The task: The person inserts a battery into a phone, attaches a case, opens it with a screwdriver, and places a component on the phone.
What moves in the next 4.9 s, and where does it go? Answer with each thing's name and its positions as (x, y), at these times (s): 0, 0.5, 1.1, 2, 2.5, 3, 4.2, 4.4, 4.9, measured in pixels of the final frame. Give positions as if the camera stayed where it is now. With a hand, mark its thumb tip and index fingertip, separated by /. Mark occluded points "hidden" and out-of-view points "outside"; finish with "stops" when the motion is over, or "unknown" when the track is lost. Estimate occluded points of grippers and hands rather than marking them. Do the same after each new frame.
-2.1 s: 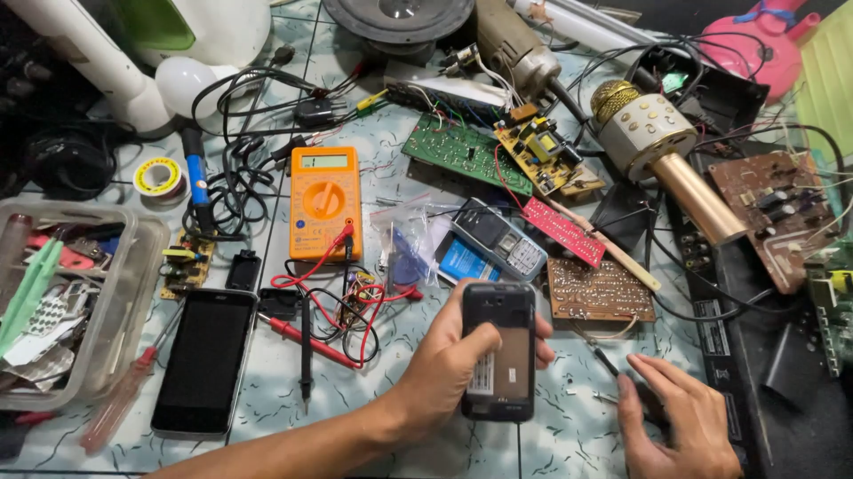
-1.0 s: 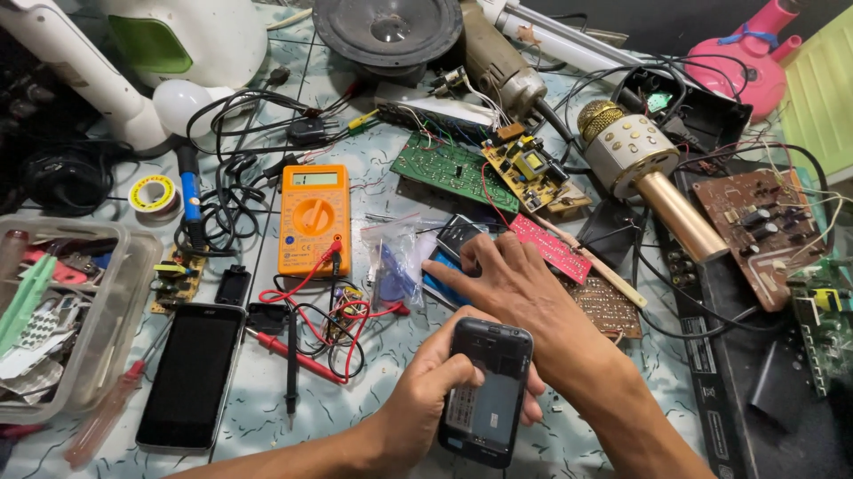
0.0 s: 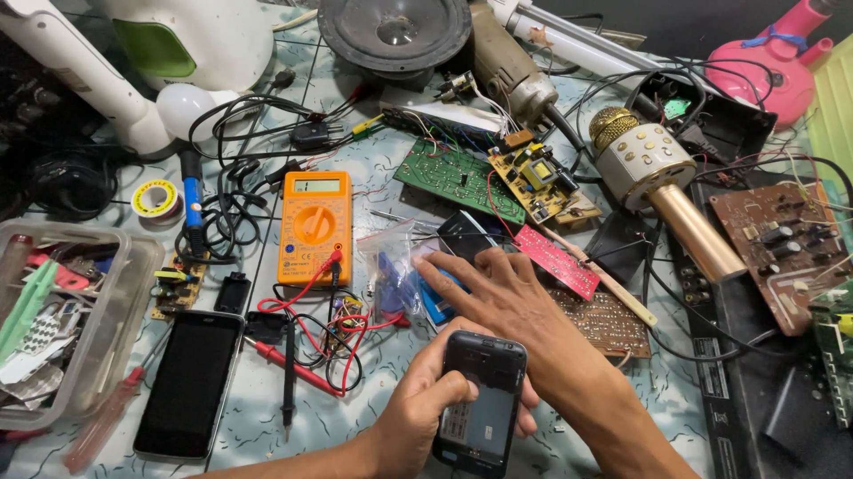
black smartphone with removable back: (480, 402) (488, 412) (477, 389) (475, 372) (471, 370) (461, 361) (467, 350) stops
blue phone battery: (440, 295) (451, 306) (497, 269) (523, 268) (478, 302) (470, 315) (454, 357) (456, 365) (456, 371)
left hand: (479, 387)/(500, 362) (489, 402)/(501, 374) (481, 367)/(490, 346) (449, 319)/(486, 318) (428, 295)/(512, 329) (461, 299)/(467, 300) (419, 287)/(460, 287) (426, 288)/(456, 277) (445, 302)/(456, 291)
right hand: (454, 326)/(417, 269) (468, 316)/(440, 288) (491, 275)/(500, 251) (530, 277)/(531, 252) (497, 304)/(492, 287) (498, 283)/(478, 301) (468, 340)/(453, 315) (469, 349)/(451, 328) (468, 355)/(449, 331)

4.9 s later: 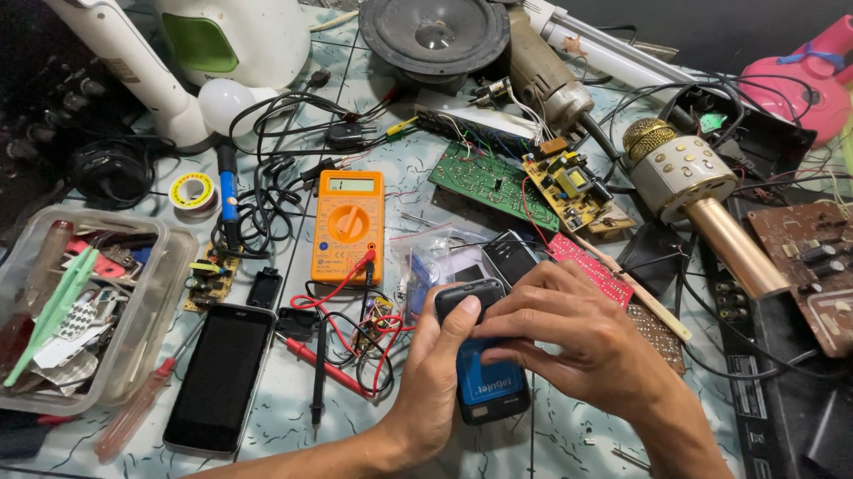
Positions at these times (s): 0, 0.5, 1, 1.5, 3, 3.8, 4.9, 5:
black smartphone with removable back: (485, 351) (486, 355) (485, 353) (487, 360) (528, 367) (589, 457) (585, 461) (584, 463)
blue phone battery: (490, 369) (489, 371) (490, 366) (492, 376) (530, 375) (551, 469) (542, 456) (544, 458)
white phone back cover: (467, 267) (467, 267) (467, 267) (467, 267) (467, 267) (467, 267) (467, 291) (469, 289)
left hand: (469, 303)/(478, 293) (465, 324)/(479, 297) (479, 328)/(485, 299) (480, 333)/(482, 298) (528, 347)/(539, 314) (572, 460)/(589, 447) (566, 472)/(597, 449) (568, 476)/(602, 452)
right hand: (493, 356)/(475, 332) (492, 351)/(472, 332) (515, 292)/(497, 264) (499, 322)/(469, 290) (604, 231)/(584, 214) (488, 302)/(487, 286) (481, 348)/(491, 343) (495, 342)/(502, 334)

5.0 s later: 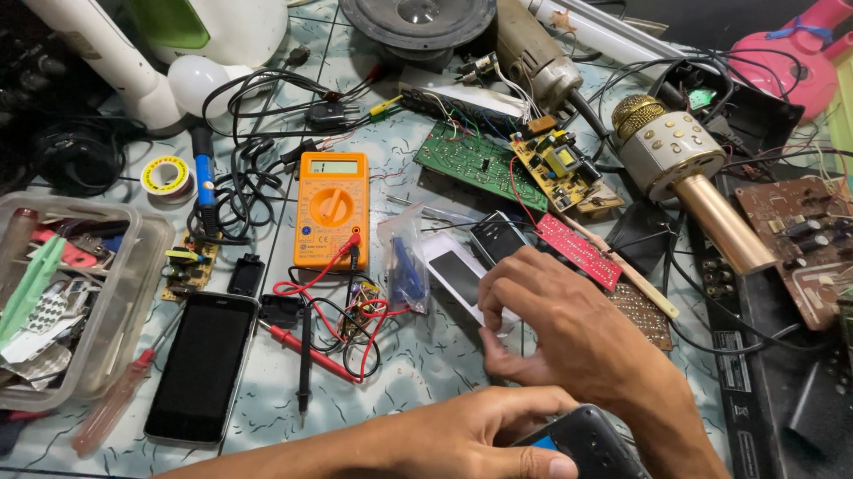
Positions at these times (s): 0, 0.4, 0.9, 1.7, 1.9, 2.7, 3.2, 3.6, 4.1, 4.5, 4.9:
black smartphone with removable back: (582, 452) (566, 433) (528, 358) (508, 348) (505, 352) (515, 349) (514, 341) (515, 337) (487, 298) (510, 275) (510, 275)
blue phone battery: (542, 448) (539, 455) (530, 367) (504, 359) hidden hidden hidden hidden hidden hidden hidden
white phone back cover: (465, 281) (485, 250) (572, 270) (539, 322) (533, 327) (519, 349) (518, 341) (516, 337) (487, 298) (514, 275) (514, 275)
left hand: (567, 466)/(600, 440) (563, 430)/(592, 411) (529, 338)/(542, 295) (494, 298)/(526, 296) (502, 306)/(524, 311) (520, 329)/(519, 282) (521, 329)/(516, 284) (511, 325)/(514, 292) (485, 296)/(482, 263) (507, 300)/(501, 256) (511, 305)/(502, 252)
right hand: (490, 332)/(498, 325) (534, 248)/(539, 242) (653, 192)/(613, 194) (555, 237)/(525, 248) (536, 249)/(512, 255) (500, 275)/(487, 277) (499, 273)/(483, 264) (521, 251)/(504, 240) (507, 271)/(492, 263) (550, 244)/(526, 235) (551, 244)/(528, 234)

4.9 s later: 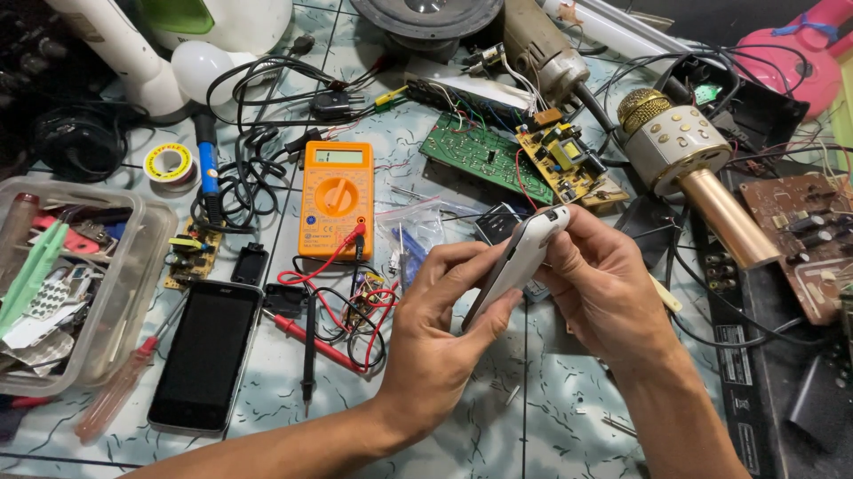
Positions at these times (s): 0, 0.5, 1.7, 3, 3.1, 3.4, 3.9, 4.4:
black smartphone with removable back: (513, 269) (495, 283) (490, 293) (507, 298) (508, 299) (511, 304) (528, 338) (536, 400)
white phone back cover: (517, 269) (491, 283) (481, 293) (499, 298) (501, 298) (504, 304) (521, 338) (532, 396)
thin silver phone button strip: (618, 426) (618, 426) (618, 426) (618, 426) (618, 426) (620, 403) (600, 401) (586, 399)
left hand: (513, 299)/(505, 245) (485, 283)/(490, 262) (474, 263)/(492, 256) (509, 283)/(506, 254) (511, 285)/(509, 257) (509, 291)/(510, 258) (542, 334)/(539, 282) (560, 373)/(569, 385)
right hand: (554, 237)/(531, 228) (482, 295)/(507, 257) (498, 270)/(492, 245) (634, 432)/(631, 407) (629, 426)/(625, 406) (628, 415)/(622, 396) (594, 409)/(593, 393) (595, 403)/(591, 397)

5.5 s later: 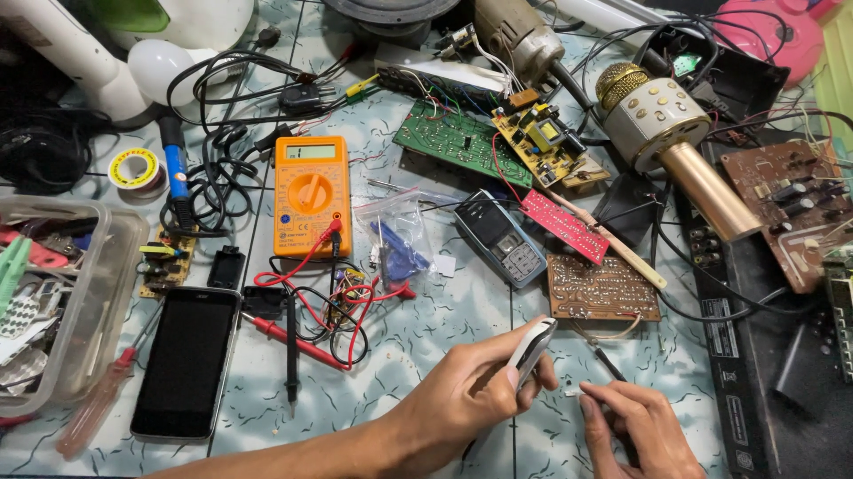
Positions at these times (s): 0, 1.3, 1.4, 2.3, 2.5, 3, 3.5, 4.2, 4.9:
black smartphone with removable back: (525, 359) (493, 365) (491, 365) (529, 385) (529, 383) (538, 369) (559, 387) (590, 430) (575, 431)
white phone back cover: (525, 353) hidden hidden hidden hidden hidden (569, 348) (597, 426) (581, 429)
left hand: (532, 366)/(560, 369) (471, 287)/(565, 331) (479, 290)/(563, 329) (504, 336)/(534, 356) (502, 330)/(531, 353) (514, 335)/(545, 327) (538, 389)/(570, 337) (551, 425)/(594, 401) (564, 446)/(589, 410)
right hand: (587, 398)/(583, 385) (585, 403)/(584, 390) (575, 406)/(573, 391) (578, 416)/(569, 402) (582, 443)/(567, 411) (565, 421)/(547, 418) (559, 426)/(556, 422) (581, 432)/(562, 422) (579, 424)/(572, 396)

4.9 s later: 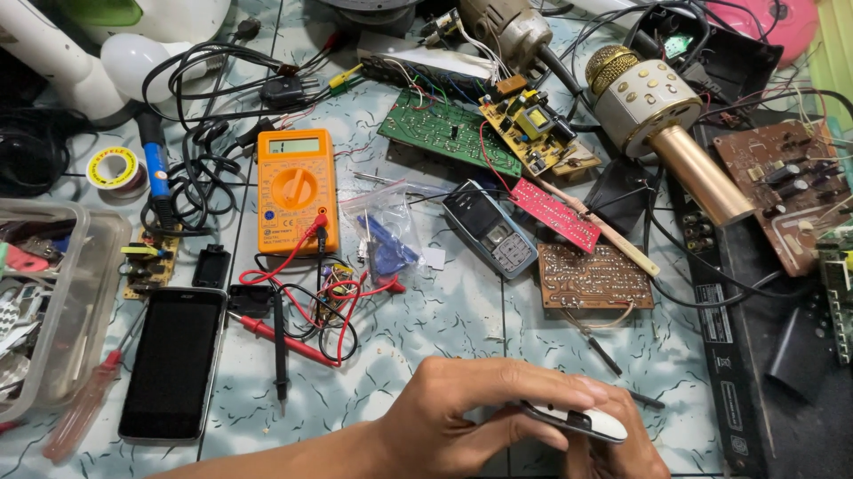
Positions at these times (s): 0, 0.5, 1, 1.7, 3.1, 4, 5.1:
black smartphone with removable back: (570, 420) (557, 397) (553, 367) (458, 295) (486, 339) (487, 347) (482, 335)
white phone back cover: (576, 418) (562, 393) (555, 347) hidden (481, 339) (481, 345) (478, 333)
left hand: (557, 437)/(582, 399) (543, 389)/(571, 375) (532, 365)/(542, 360) (450, 260)/(455, 237) (476, 304)/(489, 255) (482, 324)/(492, 259) (489, 325)/(468, 257)
right hand: (575, 413)/(568, 385) (575, 396)/(559, 384) (574, 399)/(579, 381) (517, 375)/(501, 371) (514, 368)/(521, 374) (505, 375)/(508, 374) (507, 361)/(509, 355)

